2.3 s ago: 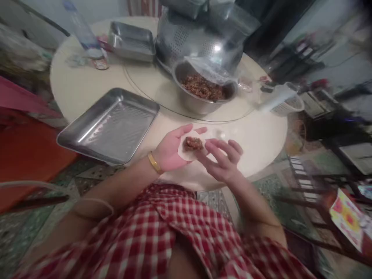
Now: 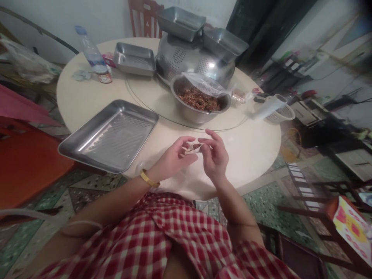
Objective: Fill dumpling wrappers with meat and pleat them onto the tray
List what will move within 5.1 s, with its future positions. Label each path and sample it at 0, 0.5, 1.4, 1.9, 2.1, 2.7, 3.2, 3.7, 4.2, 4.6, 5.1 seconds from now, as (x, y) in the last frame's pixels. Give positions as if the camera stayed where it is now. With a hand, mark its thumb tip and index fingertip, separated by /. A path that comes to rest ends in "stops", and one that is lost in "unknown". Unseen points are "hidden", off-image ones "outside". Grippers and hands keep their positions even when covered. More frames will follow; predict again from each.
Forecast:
meat-filled dumpling wrapper: (194, 148) (189, 150) (184, 152) (184, 151) (184, 152) (181, 153) (178, 154) (179, 156) stops
left hand: (197, 152)/(196, 141) (187, 152)/(188, 143) (175, 152)/(179, 152) (173, 155)/(180, 151) (176, 157)/(182, 151) (171, 152)/(175, 151) (171, 151)/(174, 151) (173, 154)/(172, 160) (173, 154)/(172, 156) (171, 155)/(170, 158) (171, 156)/(172, 158)
right hand: (204, 146)/(200, 145) (191, 153)/(189, 144) (187, 154)/(186, 145) (185, 153)/(182, 145) (184, 153)/(181, 145) (179, 156)/(178, 147) (179, 156)/(177, 148) (177, 157)/(175, 152) (174, 159)/(171, 155) (171, 162)/(171, 155) (174, 158)/(174, 154)

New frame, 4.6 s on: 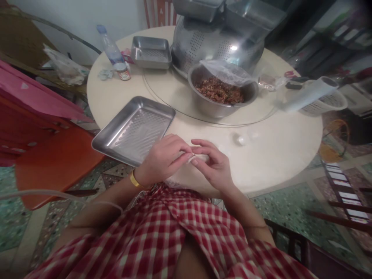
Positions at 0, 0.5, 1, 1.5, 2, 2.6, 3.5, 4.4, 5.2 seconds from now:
meat-filled dumpling wrapper: (198, 158) (197, 156) (195, 155) (194, 157) (191, 157) (191, 157) (190, 156) (187, 155) (186, 153)
left hand: (191, 154)/(190, 156) (190, 155)/(191, 156) (187, 155)/(191, 154) (186, 157)/(188, 156) (183, 155)/(185, 159) (185, 155)/(186, 155) (185, 158)/(186, 155) (184, 158)/(182, 153) (179, 154)/(179, 148)

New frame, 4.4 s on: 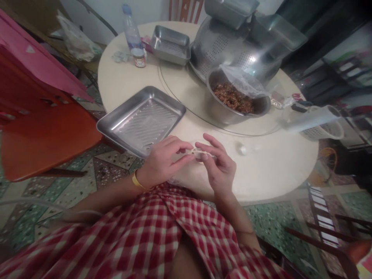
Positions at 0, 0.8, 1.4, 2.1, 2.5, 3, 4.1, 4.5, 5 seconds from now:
meat-filled dumpling wrapper: (198, 153) (197, 152) (197, 151) (213, 151) (211, 152) (214, 153) (204, 158) (202, 159) (200, 161)
left hand: (194, 156)/(192, 150) (190, 151)/(190, 145) (185, 149)/(193, 147) (170, 171)/(173, 159) (162, 173)/(170, 160) (171, 169)/(174, 162) (195, 160)/(202, 154) (201, 162)/(206, 157) (200, 163)/(202, 160)
right hand: (201, 155)/(198, 148) (201, 153)/(198, 146) (203, 153)/(200, 145) (214, 153)/(214, 145) (213, 153)/(211, 145) (214, 153)/(213, 146) (215, 164)/(211, 157) (212, 161)/(208, 158) (208, 161)/(206, 160)

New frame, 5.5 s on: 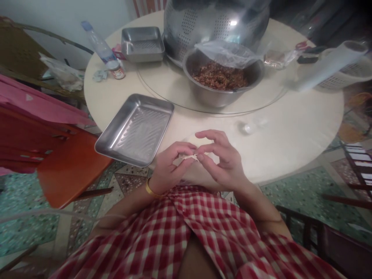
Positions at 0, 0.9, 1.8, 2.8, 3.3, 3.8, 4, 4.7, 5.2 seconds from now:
meat-filled dumpling wrapper: (191, 157) (191, 154) (193, 157) (196, 154) (198, 153) (202, 155) (202, 156) (203, 149) (170, 138)
left hand: (193, 158)/(193, 155) (190, 154)/(194, 151) (197, 158)/(198, 154) (200, 153)/(205, 152) (200, 151)/(206, 150) (202, 154)/(210, 153) (201, 154)/(210, 152) (199, 153)/(201, 133) (165, 134)/(170, 129)
right hand: (200, 155)/(195, 156) (204, 156)/(200, 154) (207, 155)/(205, 154) (205, 156)/(205, 150) (206, 154)/(203, 151) (206, 156)/(200, 143) (205, 157)/(202, 144) (203, 149)/(198, 136) (182, 151)/(183, 129)

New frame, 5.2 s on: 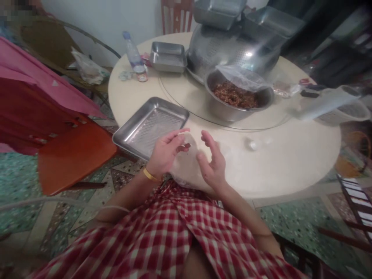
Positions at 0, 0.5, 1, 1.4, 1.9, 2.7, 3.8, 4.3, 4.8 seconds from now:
meat-filled dumpling wrapper: (187, 140) (153, 114) (166, 114) (164, 113) (162, 113) (161, 112) (165, 112) hidden hidden
left hand: (184, 136)/(188, 132) (152, 116)/(153, 109) (167, 113)/(167, 110) (162, 113)/(164, 110) (157, 113)/(162, 111) (157, 112)/(158, 109) (166, 111)/(165, 112) (167, 113)/(167, 113) (167, 114)/(168, 115)
right hand: (197, 153)/(201, 133) (145, 166)/(151, 159) (162, 167)/(166, 170) (162, 167)/(164, 169) stops

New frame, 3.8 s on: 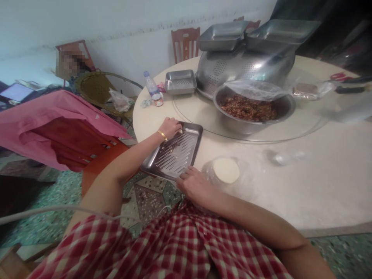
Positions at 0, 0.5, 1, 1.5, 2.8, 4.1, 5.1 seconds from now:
left hand: (181, 129)/(180, 130) (182, 131)/(182, 130) (182, 132)/(183, 132) (184, 132)/(183, 133) (173, 127)/(171, 128) (173, 129)/(172, 123) (236, 175)/(262, 163)
right hand: (179, 185)/(180, 187) (180, 186)/(181, 188) (178, 185)/(180, 187) (177, 185)/(181, 187) (178, 185)/(180, 188) (182, 131)/(184, 130) (201, 165)/(195, 148)

